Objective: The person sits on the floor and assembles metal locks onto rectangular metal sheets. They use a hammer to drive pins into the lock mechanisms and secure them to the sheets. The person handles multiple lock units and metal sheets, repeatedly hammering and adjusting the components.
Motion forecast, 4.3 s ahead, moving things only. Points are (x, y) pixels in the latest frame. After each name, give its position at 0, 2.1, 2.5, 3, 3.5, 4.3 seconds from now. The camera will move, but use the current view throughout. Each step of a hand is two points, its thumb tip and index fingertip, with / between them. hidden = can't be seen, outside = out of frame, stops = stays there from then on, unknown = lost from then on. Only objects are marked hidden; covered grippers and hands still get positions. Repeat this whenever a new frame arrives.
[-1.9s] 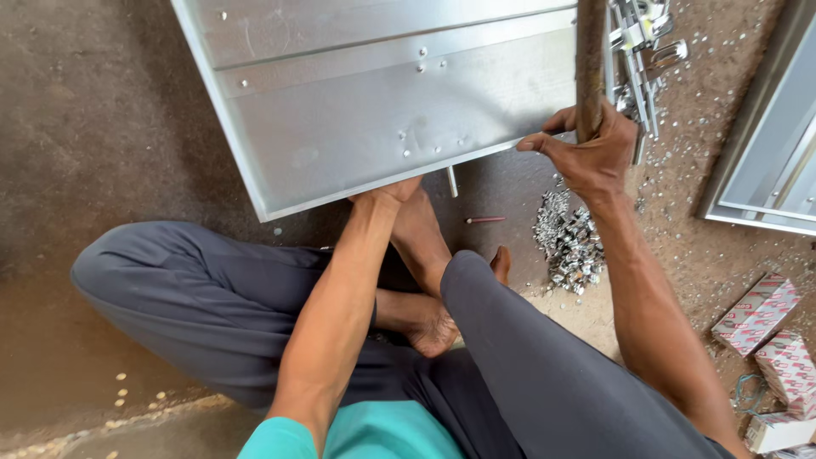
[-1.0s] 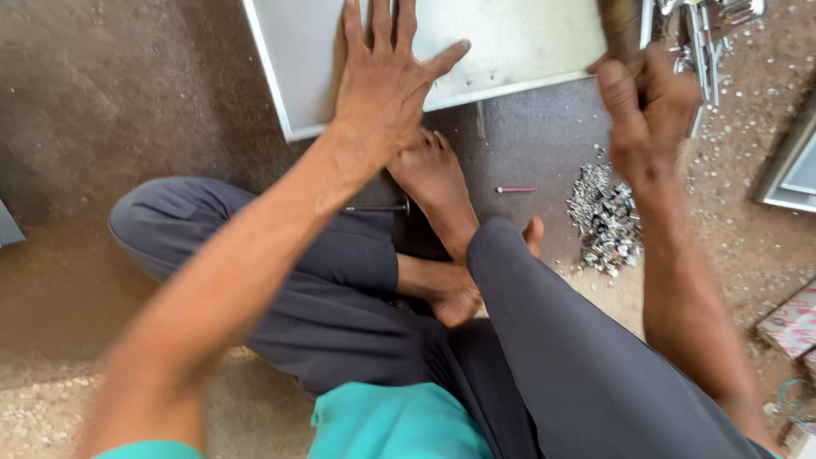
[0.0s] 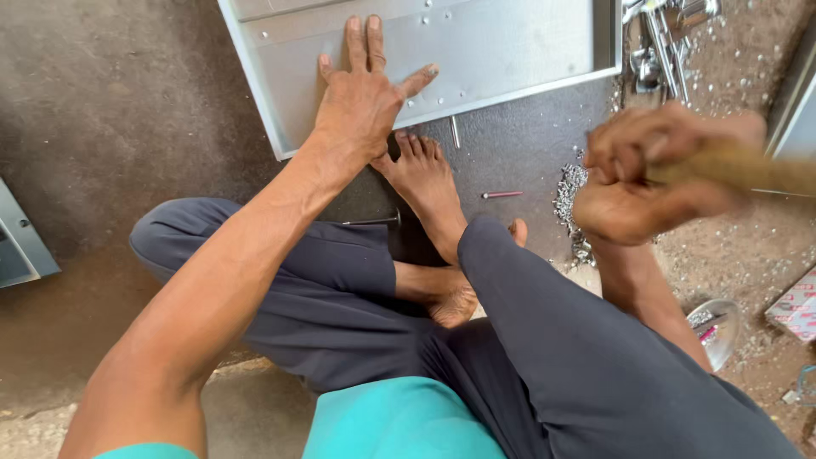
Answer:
riveted metal sheet panel: (427, 54) hidden hidden hidden hidden outside
rectangular metal sheet panel: (798, 128) (798, 128) (798, 128) (798, 128) (798, 128) (815, 4)
wooden-handled hammer: (733, 168) outside stops
right hand: (385, 167)/(382, 145) (679, 64)/(683, 54) unknown

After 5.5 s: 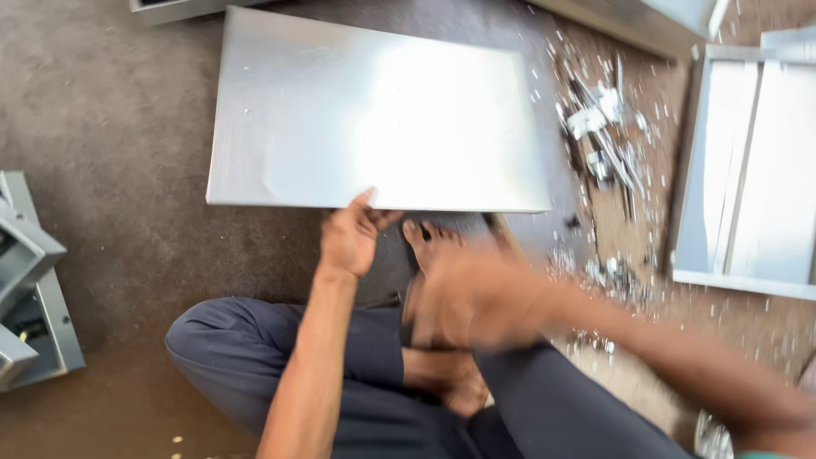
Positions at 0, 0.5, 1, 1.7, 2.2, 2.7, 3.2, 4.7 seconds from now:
rectangular metal sheet panel: (376, 121) (370, 99) (374, 111) (385, 178) (394, 182) (422, 159) stops
small metal lock brackets: hidden hidden hidden hidden hidden hidden (617, 255) (562, 268)
left hand: (366, 185)/(376, 176) (323, 118)/(349, 113) (335, 131)/(339, 133) (373, 232)/(373, 227) (361, 225)/(358, 219) (436, 254)/(426, 256) (613, 259)/(621, 253) (564, 262)/(567, 252)
right hand: (415, 286)/(410, 260) (395, 189)/(393, 115) (392, 172)/(384, 116) (510, 184)/(510, 192) (496, 192)/(497, 200) (584, 267)/(585, 249) (624, 323)/(634, 315) (583, 297)/(589, 286)

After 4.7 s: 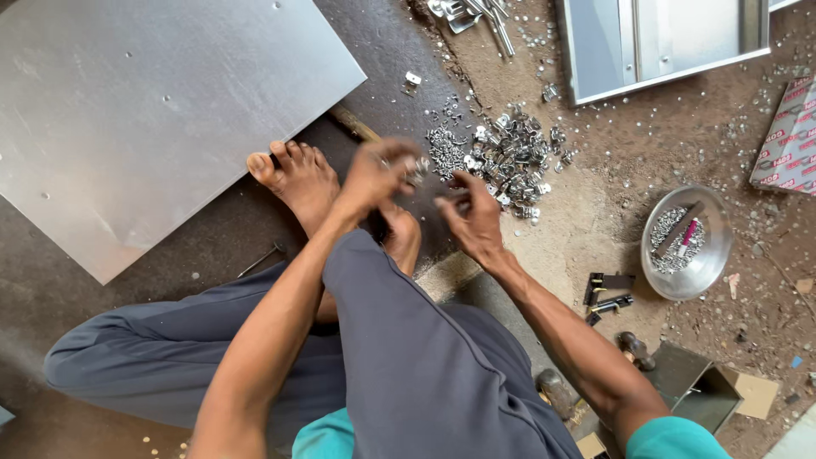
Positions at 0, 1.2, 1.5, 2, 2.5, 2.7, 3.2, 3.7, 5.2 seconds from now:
sliding bolt lock: hidden hidden hidden hidden hidden hidden outside outside (278, 210)
small metal lock brackets: (417, 167) (400, 156) (419, 185) (354, 154) (148, 168) (147, 166) (206, 117) (199, 103) (256, 177)
left hand: (414, 161)/(419, 147) (430, 157)/(430, 153) (429, 158)/(435, 167) (354, 124)/(364, 123) (160, 170)/(154, 146) (159, 183)/(117, 147) (195, 122)/(191, 118) (210, 101)/(199, 84) (242, 193)/(239, 191)
right hand: (454, 189)/(458, 175) (478, 137)/(485, 128) (446, 182)/(448, 173) (444, 166)/(421, 148) (446, 94)/(444, 99) outside outside outside/(427, 1) (295, 189)/(319, 208)

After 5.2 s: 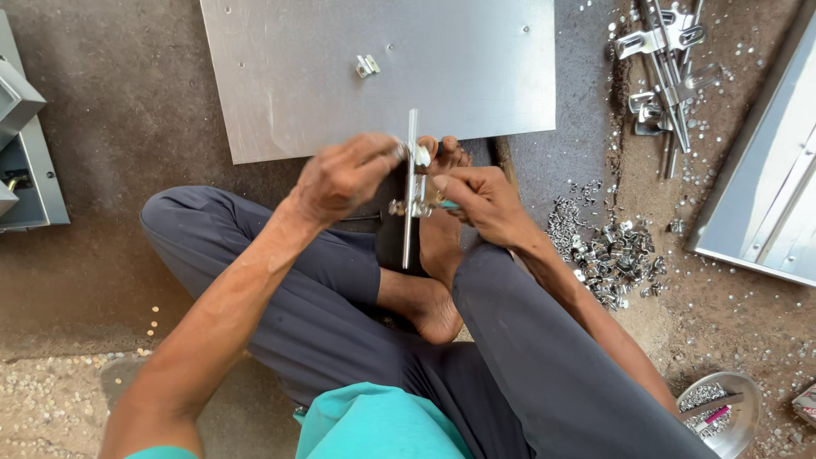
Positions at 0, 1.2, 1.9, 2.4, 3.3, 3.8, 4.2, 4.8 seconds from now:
sliding bolt lock: (413, 191) (412, 93) (414, 102) (423, 107) (424, 115) stops
small metal lock brackets: (416, 154) (410, 77) (408, 83) (419, 62) (414, 63) hidden hidden hidden
red marking pen: (497, 205) (497, 205) (497, 205) (497, 205) (502, 129) (432, 123) (422, 120) (455, 60)
left hand: (393, 160)/(394, 157) (405, 126)/(400, 110) (406, 129)/(404, 113) (421, 62)/(406, 69) (420, 119)/(393, 66) (418, 115)/(385, 92) stops
right hand: (441, 183)/(445, 209) (442, 110)/(442, 84) (452, 114)/(438, 89) (457, 120)/(444, 90) (495, 136)/(501, 123) (433, 131)/(429, 117) (422, 127)/(418, 117) (442, 75)/(443, 74)

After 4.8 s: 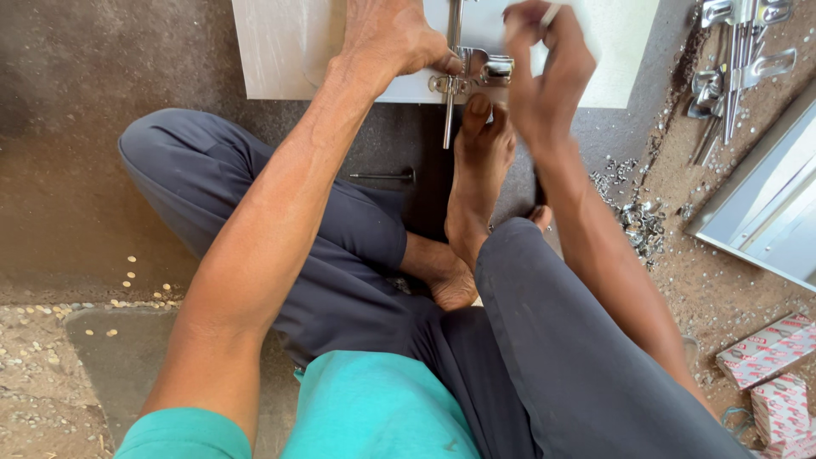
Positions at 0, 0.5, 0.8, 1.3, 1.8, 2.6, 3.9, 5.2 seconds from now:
rectangular metal sheet panel: (444, 38) (444, 38) (444, 38) (444, 38) (444, 38) (444, 38) (444, 38) (489, 106)
sliding bolt lock: (455, 62) (451, 61) (451, 62) (445, 67) (481, 75) (461, 97) (426, 136) (374, 156)
small metal lock brackets: hidden outside outside outside (485, 17) hidden (430, 130) (414, 140)
small metal bolt keeper: hidden hidden hidden hidden (428, 51) (505, 68) (495, 82) hidden
red marking pen: (546, 18) (539, 41) (535, 53) (530, 71) (532, 78) (535, 90) hidden (521, 165)
left hand: (457, 64)/(420, 30) (457, 63)/(423, 18) (450, 60)/(422, 18) (448, 65)/outside (459, 61)/(450, 24) (491, 81)/(495, 52) (398, 160)/(426, 120) (362, 102)/(363, 95)
right hand: (508, 27)/(509, 26) outside outside (537, 65)/(526, 64) (503, 130)/(494, 117) (519, 91)/(521, 75) (515, 98)/(525, 85) (614, 97)/(605, 117)

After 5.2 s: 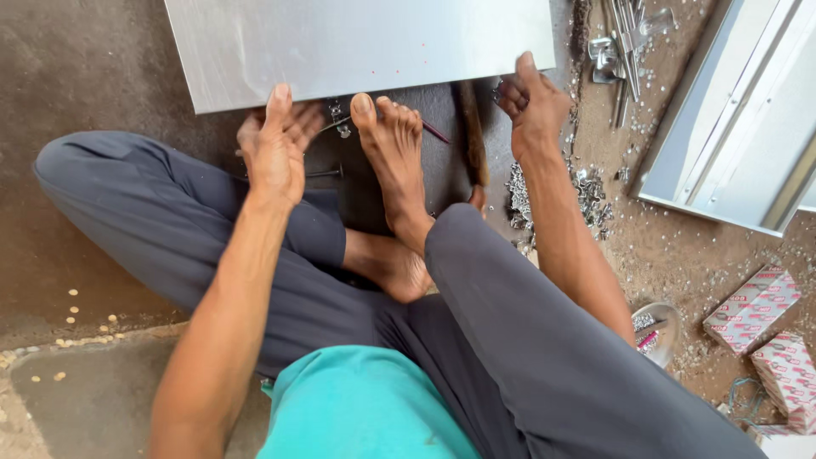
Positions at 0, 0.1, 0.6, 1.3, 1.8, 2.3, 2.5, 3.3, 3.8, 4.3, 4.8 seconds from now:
wooden-handled hammer: (471, 125) (471, 125) (472, 106) (480, 153) (513, 112) (463, 104) (559, 126) (473, 110) (520, 102) (537, 114) (551, 84)
flat-headed steel punch: (324, 173) (322, 173) (315, 170) (372, 59) (359, 43) (384, 41) (379, 44) hidden hidden hidden (419, 8)
left hand: (276, 83)/(285, 83) (279, 99)/(284, 93) (308, 174)/(308, 159) (377, 65)/(376, 48) (376, 48)/(379, 28) (384, 47)/(387, 29) (384, 55)/(387, 41) (407, 49)/(413, 27) (419, 26)/(421, 21) (431, 17)/(429, 15) (419, 18)/outside
right hand: (527, 53)/(525, 76) (526, 56)/(523, 76) (479, 142)/(493, 130) (510, 214)/(510, 206) (531, 187)/(529, 197) (506, 174)/(509, 180) (526, 196)/(523, 199) (504, 174)/(519, 189) (528, 179)/(525, 190) (533, 153)/(528, 168) (550, 160)/(537, 181)

